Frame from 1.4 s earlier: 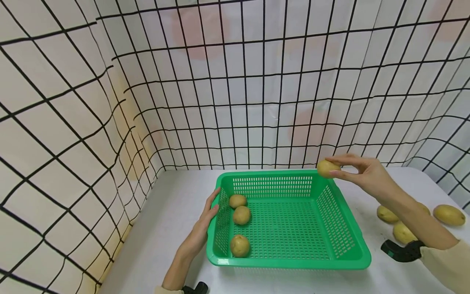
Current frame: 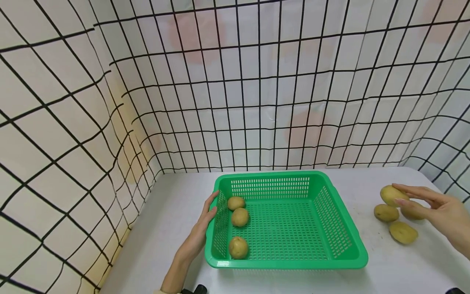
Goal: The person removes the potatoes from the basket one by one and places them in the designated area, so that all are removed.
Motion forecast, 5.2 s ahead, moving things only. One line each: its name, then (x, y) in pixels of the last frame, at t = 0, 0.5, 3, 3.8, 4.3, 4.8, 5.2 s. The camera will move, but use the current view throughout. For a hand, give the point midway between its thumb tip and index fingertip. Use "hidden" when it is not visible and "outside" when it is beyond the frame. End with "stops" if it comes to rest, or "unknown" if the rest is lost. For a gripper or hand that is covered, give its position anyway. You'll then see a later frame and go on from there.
yellow potato: (394, 195) (413, 207) hidden (429, 237) stops
right hand: (397, 190) (415, 200) unknown

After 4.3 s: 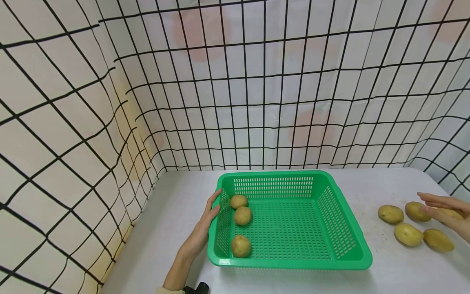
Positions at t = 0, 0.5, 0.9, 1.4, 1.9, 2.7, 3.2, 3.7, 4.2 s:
right hand: (420, 198) (394, 182) (375, 176) (350, 168) (330, 167) (297, 170) (276, 177) (258, 189) (249, 196)

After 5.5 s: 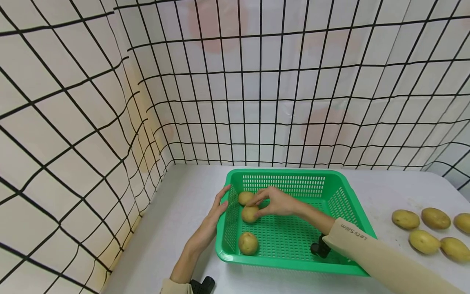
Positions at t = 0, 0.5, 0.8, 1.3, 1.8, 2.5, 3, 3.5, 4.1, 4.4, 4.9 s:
yellow potato: (250, 214) (250, 216) (250, 217) (249, 217) (250, 218) (252, 208) (254, 200) (260, 188) (274, 173) (288, 168) (311, 164)
right hand: (253, 212) (251, 213) (251, 214) (250, 216) (251, 217) (253, 206) (256, 199) (262, 187) (277, 172) (291, 166) (315, 162)

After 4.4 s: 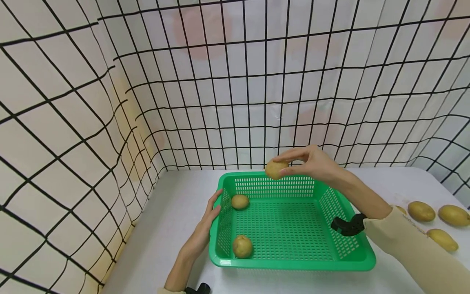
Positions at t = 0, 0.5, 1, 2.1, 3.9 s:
yellow potato: (277, 169) (300, 164) (338, 167) (426, 208) hidden
right hand: (280, 167) (303, 162) (340, 163) (425, 201) unknown

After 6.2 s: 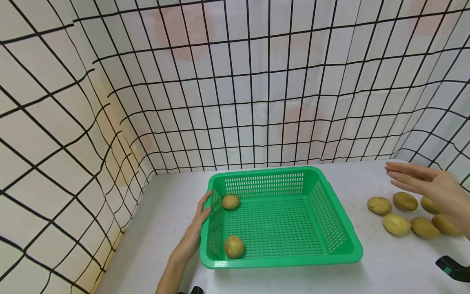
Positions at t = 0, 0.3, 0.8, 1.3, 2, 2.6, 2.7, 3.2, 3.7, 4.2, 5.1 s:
right hand: (392, 167) (356, 156) (308, 152) (262, 168) (248, 179) (239, 189) (239, 190) (236, 196) (236, 199) (235, 202) (233, 204)

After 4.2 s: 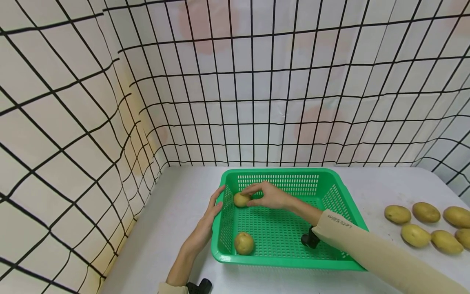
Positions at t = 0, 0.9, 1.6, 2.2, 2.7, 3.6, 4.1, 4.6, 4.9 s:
yellow potato: (242, 199) (242, 200) (242, 202) (243, 203) (247, 190) (269, 166) (299, 156) (334, 162) (353, 171)
right hand: (247, 199) (245, 201) (242, 202) (243, 203) (248, 192) (271, 167) (301, 156) (337, 160) (356, 168)

